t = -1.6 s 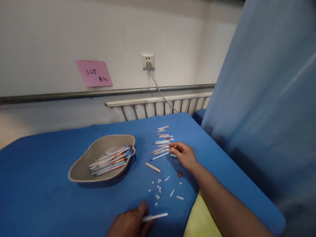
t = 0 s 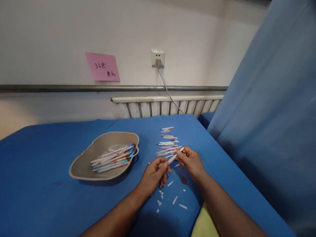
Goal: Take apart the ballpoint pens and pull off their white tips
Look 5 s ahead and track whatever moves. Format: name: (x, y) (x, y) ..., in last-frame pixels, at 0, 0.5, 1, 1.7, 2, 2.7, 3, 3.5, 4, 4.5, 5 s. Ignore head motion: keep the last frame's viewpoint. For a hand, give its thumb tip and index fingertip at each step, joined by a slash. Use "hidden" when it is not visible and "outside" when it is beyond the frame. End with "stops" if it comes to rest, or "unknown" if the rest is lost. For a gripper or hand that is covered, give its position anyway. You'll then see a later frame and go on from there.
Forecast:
white ballpoint pen: (172, 159) (174, 158) (174, 158) (174, 159) (173, 161) (175, 161) (173, 166) (173, 167) (174, 165) (174, 161) (178, 166)
short peach pen cap: hidden hidden hidden hidden hidden (180, 158) (180, 158) (181, 159) (183, 156) (190, 155) (188, 153)
left hand: (169, 163)/(170, 165) (168, 163)/(168, 169) (169, 163)/(167, 170) (171, 165)/(168, 166) (172, 165)/(169, 168) (174, 165)/(175, 174) (172, 167)/(176, 175) (171, 165)/(171, 180) (172, 165)/(174, 176) (174, 167)/(171, 170) (177, 171)/(174, 176)
right hand: (177, 151)/(178, 157) (182, 148)/(183, 155) (179, 150)/(179, 154) (177, 151)/(178, 158) (175, 154)/(176, 160) (172, 159)/(175, 165) (173, 160)/(176, 166) (173, 160)/(178, 167) (175, 157)/(178, 163) (191, 141)/(187, 149) (191, 141)/(187, 149)

